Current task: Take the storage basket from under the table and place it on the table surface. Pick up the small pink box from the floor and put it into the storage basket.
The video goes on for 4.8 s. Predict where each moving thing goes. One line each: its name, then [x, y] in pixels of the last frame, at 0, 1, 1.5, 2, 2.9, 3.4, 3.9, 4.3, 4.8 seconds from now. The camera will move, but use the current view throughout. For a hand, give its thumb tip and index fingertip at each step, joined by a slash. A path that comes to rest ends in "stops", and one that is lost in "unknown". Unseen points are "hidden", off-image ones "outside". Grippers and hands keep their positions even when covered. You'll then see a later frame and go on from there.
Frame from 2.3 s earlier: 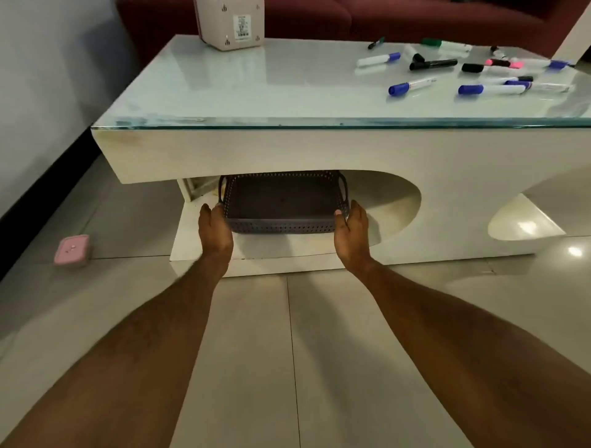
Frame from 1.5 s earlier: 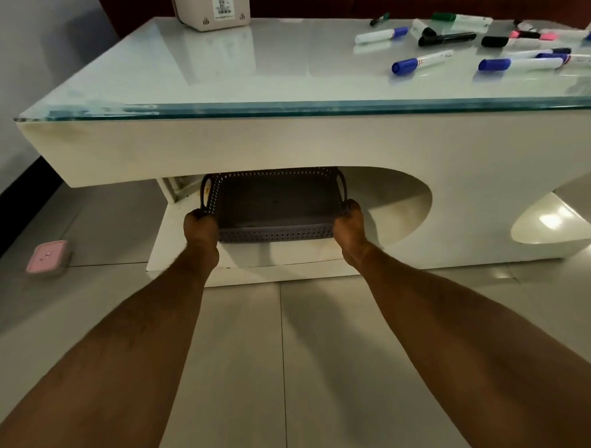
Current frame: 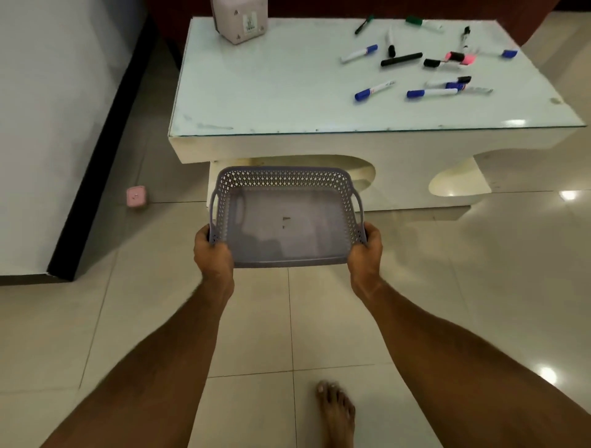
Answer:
gray perforated storage basket: [286, 218] [267, 104] [258, 85] [261, 85] [275, 97] stops
small pink lidded box: [137, 197] [137, 197] [137, 197] [137, 197] [137, 197] [137, 197] [137, 197] [137, 197] [130, 182]
left hand: [222, 234]/[216, 225] [195, 124]/[193, 106] [193, 93]/[190, 84] [195, 98]/[200, 78] [138, 60]/[118, 44] [39, 100]/[12, 86] [87, 162]/[71, 156] [125, 195]/[120, 200] [123, 183]/[126, 186]
right hand: [350, 231]/[357, 224] [340, 100]/[339, 100] [322, 71]/[320, 73] [316, 78]/[320, 74] [199, 48]/[206, 24] [77, 72]/[83, 53] [115, 150]/[119, 137] [143, 190]/[140, 179] [139, 180]/[139, 173]

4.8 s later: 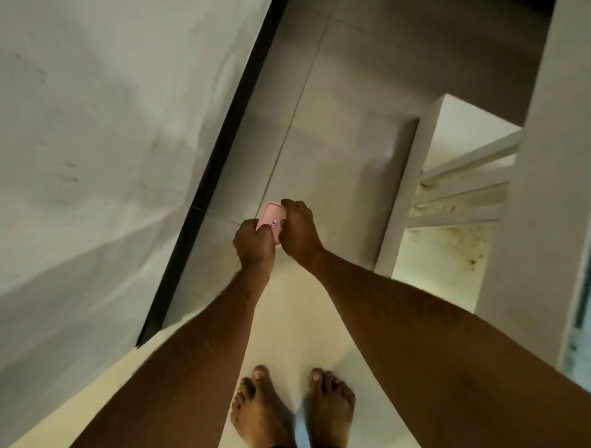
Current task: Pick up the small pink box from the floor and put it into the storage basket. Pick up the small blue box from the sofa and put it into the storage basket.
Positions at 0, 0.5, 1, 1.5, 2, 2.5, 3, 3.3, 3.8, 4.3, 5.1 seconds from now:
small pink lidded box: [272, 223] [329, 121] outside outside outside outside stops
left hand: [264, 228]/[265, 224] [311, 123]/[306, 105] outside outside outside outside unknown
right hand: [289, 229]/[287, 204] [349, 126]/[359, 109] outside outside outside outside unknown

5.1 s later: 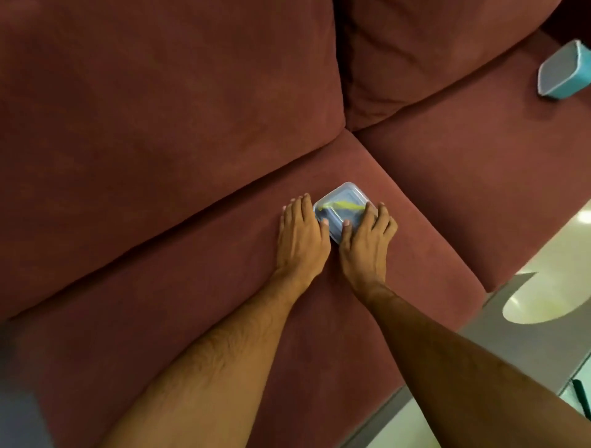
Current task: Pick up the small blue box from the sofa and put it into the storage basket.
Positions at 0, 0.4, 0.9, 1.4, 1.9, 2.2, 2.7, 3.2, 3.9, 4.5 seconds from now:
small clear box with blue lid: [344, 211] [347, 206] [352, 254] [398, 412] outside outside outside outside outside outside
left hand: [322, 220]/[302, 196] [334, 210]/[319, 194] [335, 261]/[318, 240] outside/[361, 407] outside outside outside outside outside outside
right hand: [350, 222]/[369, 209] [352, 218]/[374, 205] [367, 267]/[393, 243] [419, 438]/[450, 387] outside outside outside outside outside outside

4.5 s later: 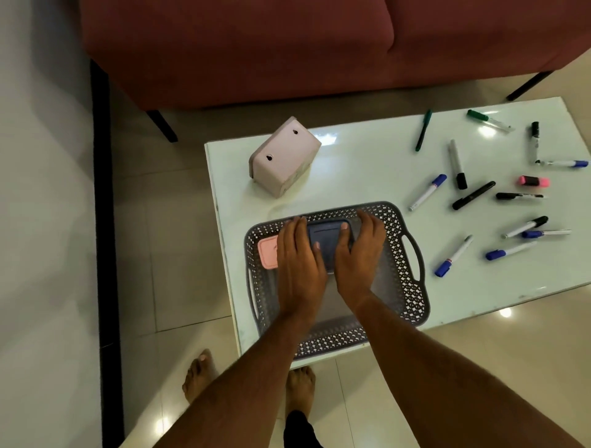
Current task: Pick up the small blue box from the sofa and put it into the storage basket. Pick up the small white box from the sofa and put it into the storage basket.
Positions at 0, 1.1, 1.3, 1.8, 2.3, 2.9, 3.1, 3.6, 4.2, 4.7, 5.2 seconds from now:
left hand: [313, 243]/[301, 220] outside outside outside outside outside outside outside outside outside outside
right hand: [347, 223]/[359, 212] outside outside outside outside outside outside outside outside outside outside

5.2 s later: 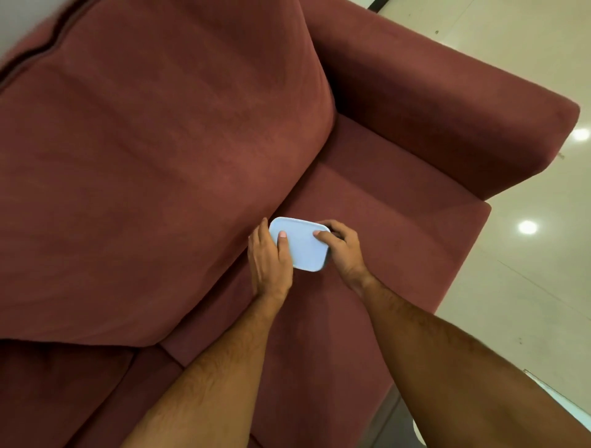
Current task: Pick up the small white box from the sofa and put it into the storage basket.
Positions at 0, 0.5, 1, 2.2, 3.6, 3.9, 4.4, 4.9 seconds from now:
turquoise box with white lid: [300, 244] [213, 331] outside outside outside outside outside outside
left hand: [280, 231]/[264, 220] [179, 331]/[173, 326] outside outside outside outside outside outside
right hand: [314, 234]/[313, 230] [224, 315]/[219, 310] outside outside outside outside outside outside

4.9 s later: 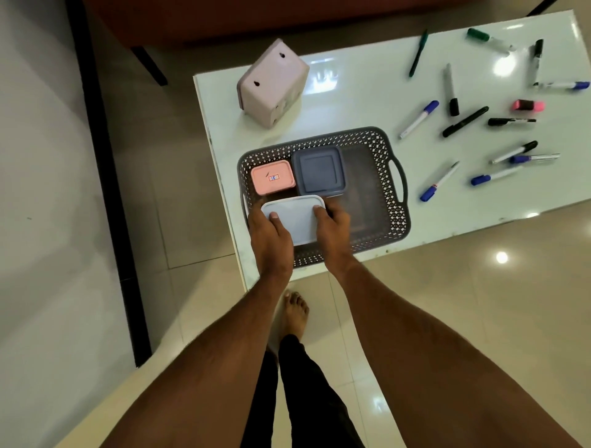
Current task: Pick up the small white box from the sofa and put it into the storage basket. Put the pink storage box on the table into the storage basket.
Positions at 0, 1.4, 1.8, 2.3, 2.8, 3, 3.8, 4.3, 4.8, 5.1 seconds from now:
turquoise box with white lid: [295, 220] [288, 220] [280, 222] stops
pink compartment storage box: [273, 82] [273, 82] [273, 82] [273, 82] [268, 84] [270, 84] [334, 100] [360, 165] [363, 214] [361, 221]
left hand: [268, 213]/[261, 200] [275, 213]/[263, 199] [262, 178]/[249, 157] [233, 96]/[214, 95] [236, 84]/[254, 91] [240, 80]/[256, 89] [305, 104]/[295, 85] [336, 186]/[319, 161] [341, 235]/[328, 204] [340, 240]/[330, 208]
right hand: [320, 208]/[313, 201] [303, 204]/[306, 201] [311, 173]/[327, 153] [284, 63]/[305, 46] [281, 32]/[284, 56] [283, 33]/[287, 54] [370, 84]/[371, 71] [398, 155]/[393, 142] [400, 201]/[391, 191] [393, 210]/[384, 199]

